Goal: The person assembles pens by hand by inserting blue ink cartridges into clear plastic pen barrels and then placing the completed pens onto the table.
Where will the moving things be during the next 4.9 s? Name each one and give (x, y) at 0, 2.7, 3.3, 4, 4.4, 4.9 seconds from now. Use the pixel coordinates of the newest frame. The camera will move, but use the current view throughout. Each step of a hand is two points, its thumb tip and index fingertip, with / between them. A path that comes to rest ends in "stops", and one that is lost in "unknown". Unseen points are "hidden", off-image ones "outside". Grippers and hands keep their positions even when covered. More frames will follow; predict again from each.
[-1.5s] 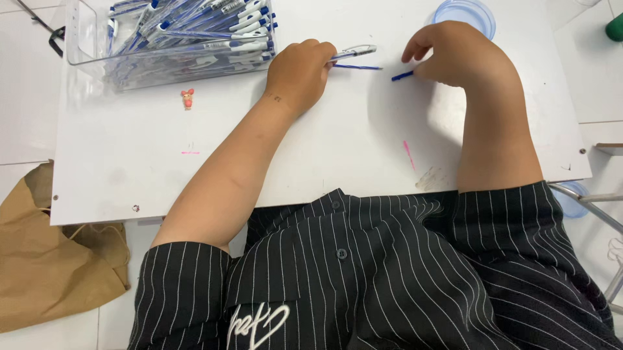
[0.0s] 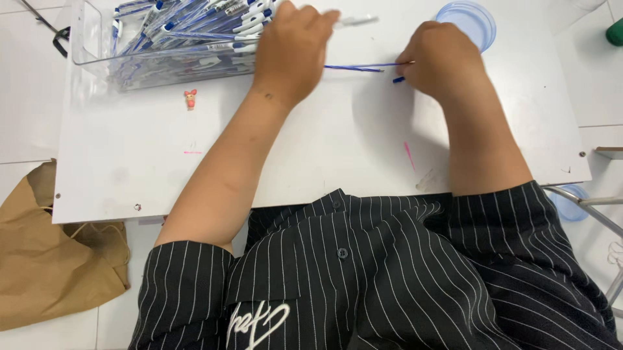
clear pen barrel with white clip: (341, 23) (363, 61) stops
blue ink cartridge: (378, 65) (362, 78) stops
blue pen plunger: hidden hidden hidden hidden (387, 31) (400, 25)
left hand: (321, 31)/(335, 12) (270, 14)/(291, 18) (359, 70)/(347, 90) (351, 60)/(370, 53) (346, 68)/(370, 62) (341, 73)/(364, 68)
right hand: (407, 66)/(402, 65) (379, 41)/(375, 20) (377, 29)/(385, 23) (386, 18)/(379, 24) (393, 25)/(386, 27) (387, 31)/(389, 53)

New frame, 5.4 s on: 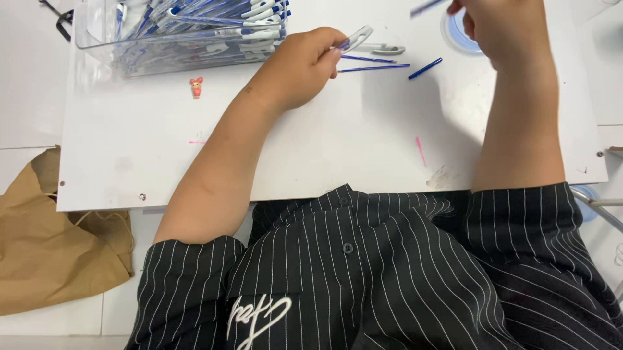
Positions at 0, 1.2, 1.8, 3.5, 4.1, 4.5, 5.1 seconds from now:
clear pen barrel with white clip: (341, 49) (337, 38) outside (352, 44) stops
blue pen plunger: (428, 7) hidden (413, 65) stops
blue ink cartridge: hidden (355, 42) (395, 50) (382, 69) stops
left hand: (332, 53)/(347, 57) (335, 33)/(334, 32) outside unknown
right hand: (451, 13)/(446, 30) (378, 61)/(368, 58) (425, 59)/(422, 54) (411, 34)/(405, 28) (410, 33)/(408, 27) (413, 11)/(400, 14) outside/(402, 9)

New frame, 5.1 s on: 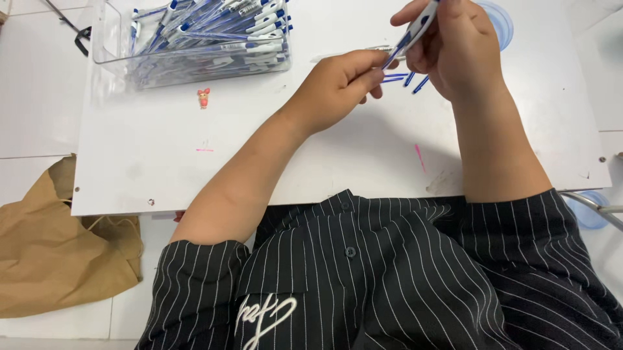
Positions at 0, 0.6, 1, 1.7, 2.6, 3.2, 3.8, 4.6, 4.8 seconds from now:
clear pen barrel with white clip: (399, 51) (378, 54) (371, 55) (345, 44) (354, 57) (317, 32) (333, 27) (353, 49) (356, 53)
blue ink cartridge: hidden hidden hidden (340, 46) (354, 59) (379, 41) (369, 75) stops
left hand: (379, 73)/(398, 69) (354, 72)/(373, 72) (346, 72)/(347, 81) (324, 55)/(338, 51) (343, 62)/(348, 54) (316, 23)/(312, 31) (307, 15)/(305, 33) (351, 43)/(346, 49) (355, 47)/(351, 52)
right hand: outside/(399, 23) (422, 16)/(424, 26) (414, 24)/(423, 46) (441, 45)/(437, 50) (383, 65)/(372, 59) (415, 51)/(409, 52) (401, 66)/(397, 51) (391, 63)/(383, 57) (390, 67)/(384, 57)

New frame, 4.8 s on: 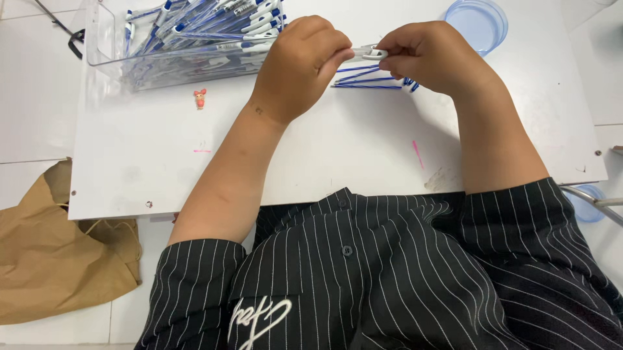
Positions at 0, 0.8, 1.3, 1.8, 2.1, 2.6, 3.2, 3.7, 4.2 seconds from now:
blue pen plunger: hidden hidden hidden hidden hidden (383, 30) (382, 34) (381, 37) (422, 3)
left hand: (350, 47)/(345, 52) (339, 41)/(342, 46) (327, 43)/(343, 31) (225, 9)/(217, 17) (231, 9)/(225, 12) (334, 53)/(334, 57) (338, 63)/(312, 76) (339, 60)/(321, 74) (323, 52)/(307, 63)
right hand: (385, 66)/(379, 56) (489, 28)/(468, 20) (494, 29)/(471, 17) (465, 19)/(462, 22) (461, 11)/(461, 1) (391, 23)/(384, 23) (387, 42)/(381, 49) (389, 24)/(386, 44) outside/(449, 7)

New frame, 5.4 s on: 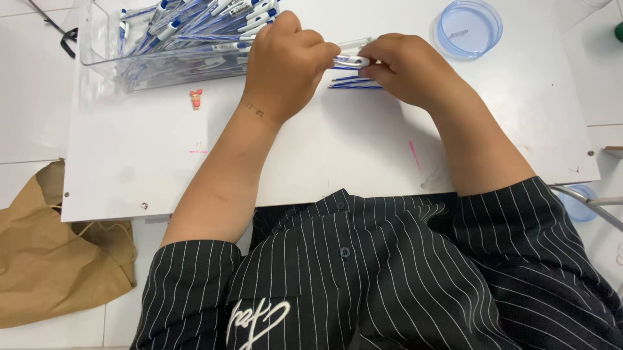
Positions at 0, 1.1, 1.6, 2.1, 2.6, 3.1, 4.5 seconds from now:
clear pen barrel with white clip: (333, 60) (320, 28) (332, 33) (339, 54) (337, 32) (357, 42) (350, 38)
blue ink cartridge: (339, 61) (404, 9) (359, 72) stops
left hand: (315, 50)/(326, 59) (315, 35)/(317, 28) (319, 43)/(321, 34) (302, 43)/(315, 59) (314, 36)/(327, 31) (323, 55)/(341, 54) outside
right hand: (367, 70)/(366, 70) (449, 5)/(442, 8) (388, 67)/(380, 54) (373, 64)/(377, 65) (420, 34)/(413, 37) (480, 22)/(476, 24) (423, 12)/(423, 0)

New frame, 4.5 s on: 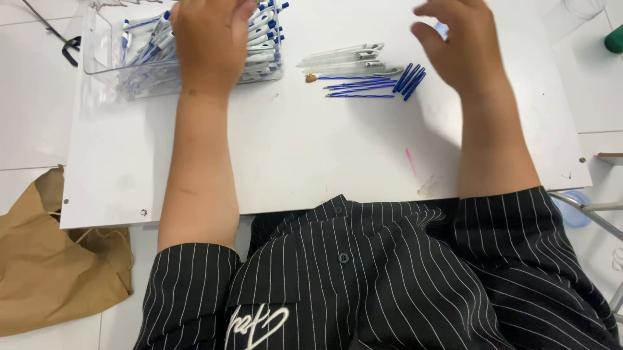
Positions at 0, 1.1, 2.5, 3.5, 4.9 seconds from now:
clear pen barrel with white clip: hidden (330, 55) (334, 53) (335, 54) (327, 29)
blue pen plunger: hidden (371, 48) (381, 43) (406, 78) (406, 78)
blue ink cartridge: hidden hidden (329, 55) (332, 55) (423, 12)
left hand: (251, 5)/(246, 1) (322, 66)/(316, 71) (326, 60)/(323, 59) (322, 58)/(323, 57) (314, 40)/(319, 36)
right hand: (415, 25)/(415, 14) (378, 51)/(372, 61) (391, 36)/(393, 60) (400, 64)/(394, 39) outside

